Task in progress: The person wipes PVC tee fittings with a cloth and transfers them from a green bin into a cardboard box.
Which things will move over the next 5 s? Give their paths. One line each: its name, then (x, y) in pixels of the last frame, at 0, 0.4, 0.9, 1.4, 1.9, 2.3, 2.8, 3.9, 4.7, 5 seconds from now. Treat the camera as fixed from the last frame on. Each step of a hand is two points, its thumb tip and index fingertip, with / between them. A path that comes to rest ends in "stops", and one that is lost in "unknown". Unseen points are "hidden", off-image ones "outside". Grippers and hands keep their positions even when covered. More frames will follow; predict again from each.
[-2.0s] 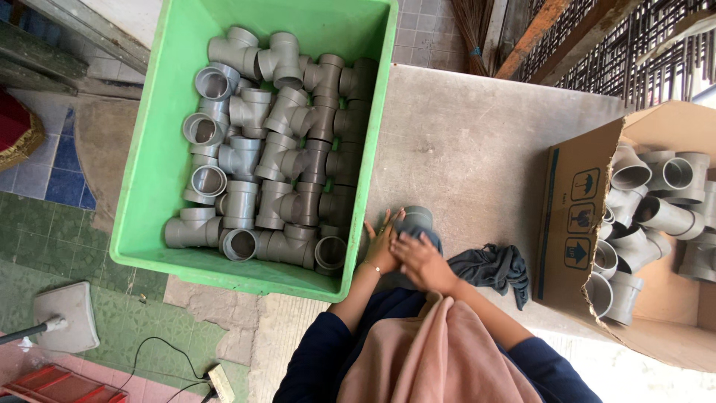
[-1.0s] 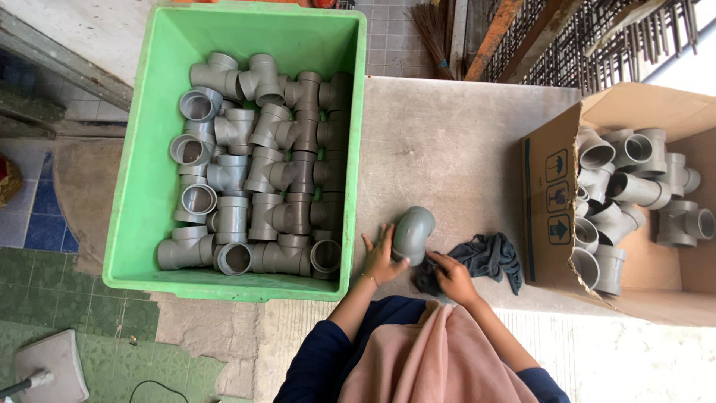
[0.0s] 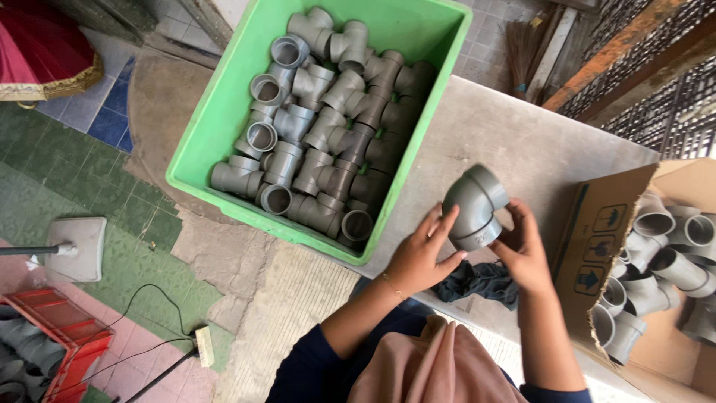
gray PVC elbow fitting: (474, 207) (357, 163) (355, 172) (363, 181) (352, 179) stops
gray PVC tee fitting: (625, 336) (625, 336) (625, 336) (625, 336) (625, 336) (625, 336) (625, 336) (638, 342) outside (570, 257)
left hand: (464, 255)/(458, 208) (347, 208)/(338, 127) (340, 198)/(360, 141) (339, 201)/(358, 163) (343, 211)/(368, 160) (346, 193)/(361, 147) (433, 208)/(465, 151) (615, 363)/(644, 312) (686, 354)/outside (540, 290)/(570, 218)
right hand: (485, 242)/(510, 200) (382, 191)/(384, 155) (379, 191)/(386, 164) (389, 196)/(394, 179) (368, 190)/(365, 159) (377, 176)/(365, 151) (469, 211)/(455, 174) (618, 369)/(639, 313) (691, 368)/outside (568, 299)/(593, 235)

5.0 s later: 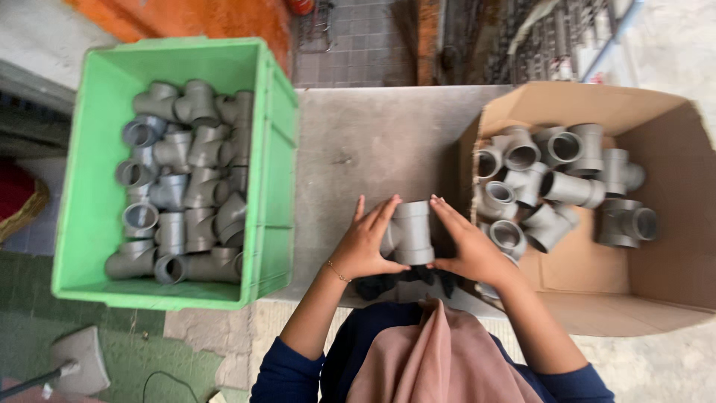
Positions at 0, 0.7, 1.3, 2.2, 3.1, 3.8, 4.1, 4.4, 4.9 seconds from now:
gray PVC tee fitting: (409, 233) (329, 245) (330, 245) (327, 240) (323, 244) (328, 245) (329, 251) (325, 244) (327, 244)
dark gray cloth: (403, 282) (422, 260) (414, 263) (402, 256) (392, 254) (392, 258) (399, 251) (402, 255) (405, 254)
left hand: (404, 271)/(399, 197) (351, 271)/(331, 221) (352, 272)/(339, 225) (350, 271)/(340, 224) (350, 266)/(332, 220) (346, 273)/(334, 218) (337, 278)/(347, 221) (348, 276)/(327, 224) (340, 272)/(336, 233)
right hand: (436, 269)/(432, 203) (389, 266)/(396, 260) (371, 241)/(373, 229) (357, 229)/(359, 210) (332, 259)/(329, 239) (352, 282)/(340, 268) (392, 262)/(375, 251) (374, 248)/(364, 233) (362, 226)/(361, 221)

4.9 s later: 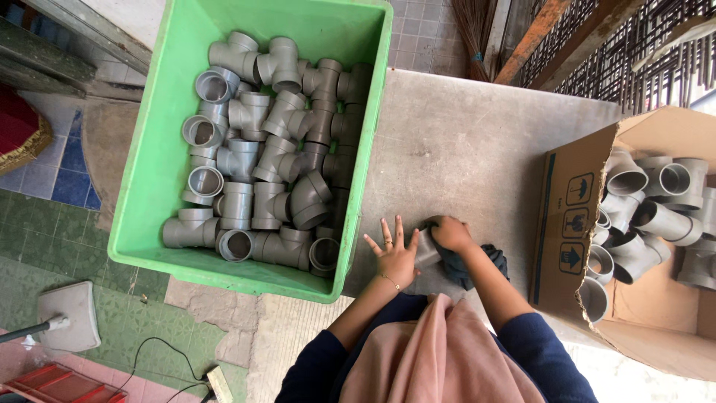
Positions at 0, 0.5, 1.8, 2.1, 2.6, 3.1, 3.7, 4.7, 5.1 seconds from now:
gray PVC tee fitting: (426, 246) (429, 249) (418, 245) (421, 244) (416, 261) (425, 252) (432, 255) (436, 251) (424, 250)
left hand: (417, 274)/(415, 232) (411, 268)/(425, 229) (423, 275)/(405, 224) (423, 275)/(405, 222) (400, 285)/(401, 228) (425, 279)/(418, 227) (426, 283)/(432, 228) (431, 281)/(431, 227) (422, 284)/(408, 234)
right hand: (430, 226)/(426, 221) (445, 242)/(445, 231) (425, 244)/(419, 231) (418, 219)/(415, 217) (427, 251)/(427, 235) (436, 245)/(435, 231) (438, 242)/(437, 228) (460, 282)/(451, 271) (445, 261)/(448, 246)

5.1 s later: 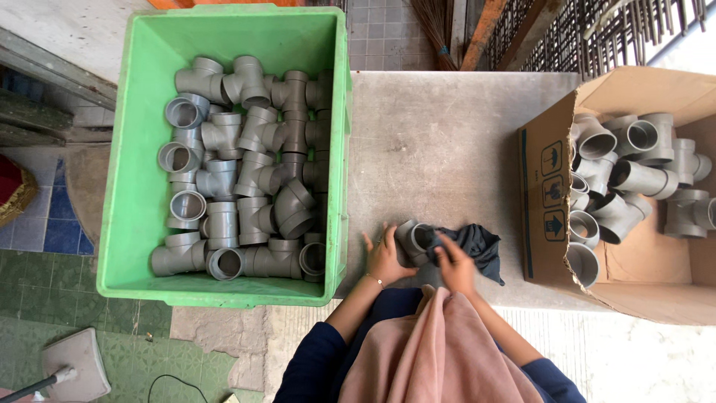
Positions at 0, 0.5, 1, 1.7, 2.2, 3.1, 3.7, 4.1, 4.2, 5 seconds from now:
gray PVC tee fitting: (414, 241) (401, 247) (392, 250) (407, 250) (408, 248) (410, 241) (414, 242) (416, 234) (414, 237) (419, 241)
dark gray cloth: (471, 249) (465, 249) (457, 245) (470, 250) (470, 250) (470, 249) (468, 251) (471, 249) (473, 250) (482, 246)
left hand: (417, 274)/(395, 227) (413, 276)/(392, 225) (402, 275)/(389, 232) (410, 277)/(395, 230) (416, 276)/(396, 229) (418, 272)/(399, 224) (414, 274)/(397, 225) (418, 262)/(399, 226) (423, 264)/(399, 226) (427, 271)/(407, 221)
right hand: (436, 248)/(436, 233) (420, 257)/(416, 242) (395, 249)/(384, 237) (434, 246)/(427, 235) (428, 234)/(420, 221) (427, 256)/(416, 244) (437, 272)/(420, 261) (422, 262)/(415, 244) (426, 253)/(417, 237) (427, 228)/(422, 221)

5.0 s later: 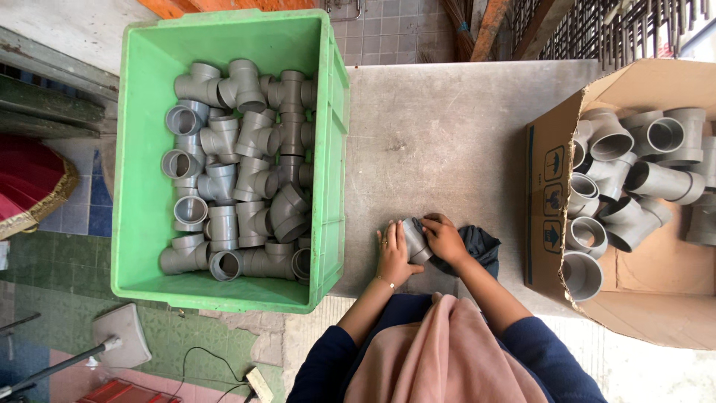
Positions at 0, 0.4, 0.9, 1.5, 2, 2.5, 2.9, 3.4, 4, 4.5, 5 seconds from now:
gray PVC tee fitting: (414, 241) (410, 238) (403, 250) (411, 250) (412, 242) (408, 241) (410, 244) (401, 231) (327, 218) (282, 164) (310, 143)
dark gray cloth: (477, 249) (470, 249) (465, 249) (467, 253) (468, 249) (466, 249) (488, 252) (497, 254) stops
left hand: (421, 271)/(401, 221) (429, 271)/(395, 219) (420, 274)/(389, 231) (420, 275)/(389, 232) (420, 271)/(403, 221) (413, 273)/(399, 224) (419, 271)/(390, 227) (411, 263)/(364, 222) (288, 261)/(264, 213) (265, 206)/(255, 173) (289, 177)/(289, 157)
right hand: (423, 227)/(418, 220) (410, 248)/(403, 243) (400, 248)/(391, 240) (430, 266)/(417, 257) (433, 267)/(414, 255) (410, 264)/(401, 246) (441, 258)/(433, 242) (417, 256)/(428, 209) (364, 196)/(346, 241) (276, 182)/(285, 132) (299, 135)/(317, 115)

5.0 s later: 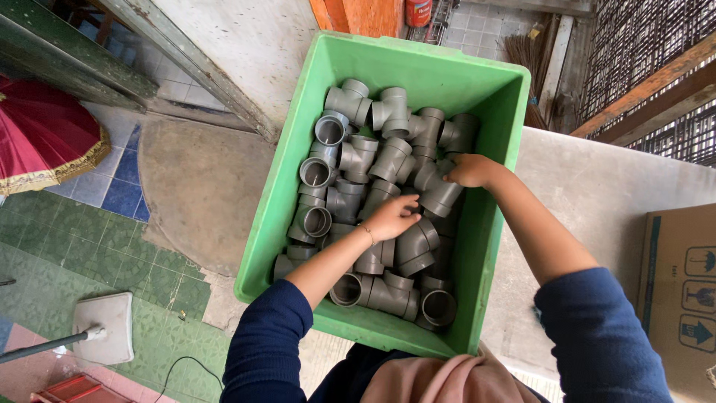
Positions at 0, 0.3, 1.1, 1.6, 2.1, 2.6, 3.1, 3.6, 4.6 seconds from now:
gray PVC tee fitting: (437, 186) (439, 195) (426, 200) (419, 205) (415, 208) (421, 206) (427, 203) stops
left hand: (420, 217)/(418, 196) (424, 213)/(415, 177) (409, 223)/(409, 212) (423, 234)/(412, 188) (424, 252)/(414, 193) (520, 263)/(544, 192) (712, 333)/outside outside outside
right hand: (441, 177)/(454, 161) (429, 179)/(449, 172) (418, 191)/(425, 181) (409, 194)/(425, 180) (416, 200)/(430, 177) (531, 239)/(531, 193) outside outside outside

